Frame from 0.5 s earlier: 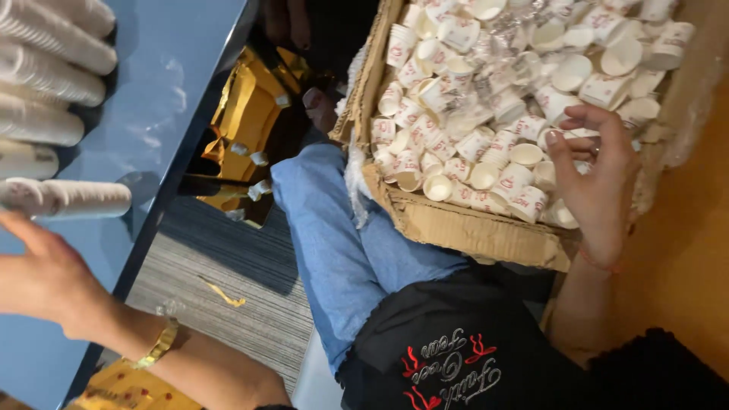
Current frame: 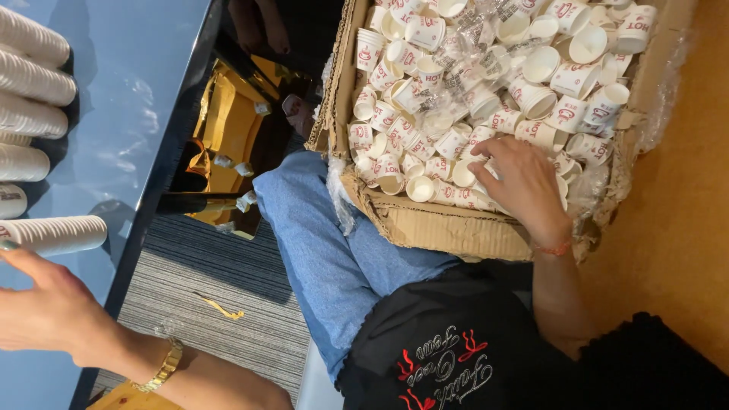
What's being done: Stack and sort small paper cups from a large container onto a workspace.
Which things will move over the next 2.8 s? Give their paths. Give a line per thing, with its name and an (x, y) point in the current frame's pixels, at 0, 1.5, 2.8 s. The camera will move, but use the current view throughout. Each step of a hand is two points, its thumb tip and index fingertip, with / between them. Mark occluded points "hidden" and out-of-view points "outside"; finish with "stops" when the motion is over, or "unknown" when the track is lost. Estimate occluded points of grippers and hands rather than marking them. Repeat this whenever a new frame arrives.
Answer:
white paper cup with red print: (487, 171) (429, 173) (430, 185)
left hand: (23, 268)/(38, 300) (442, 187)/(417, 161) (451, 210)/(425, 171)
right hand: (472, 165)/(481, 152) (453, 172)/(448, 155) (443, 214)/(442, 138)

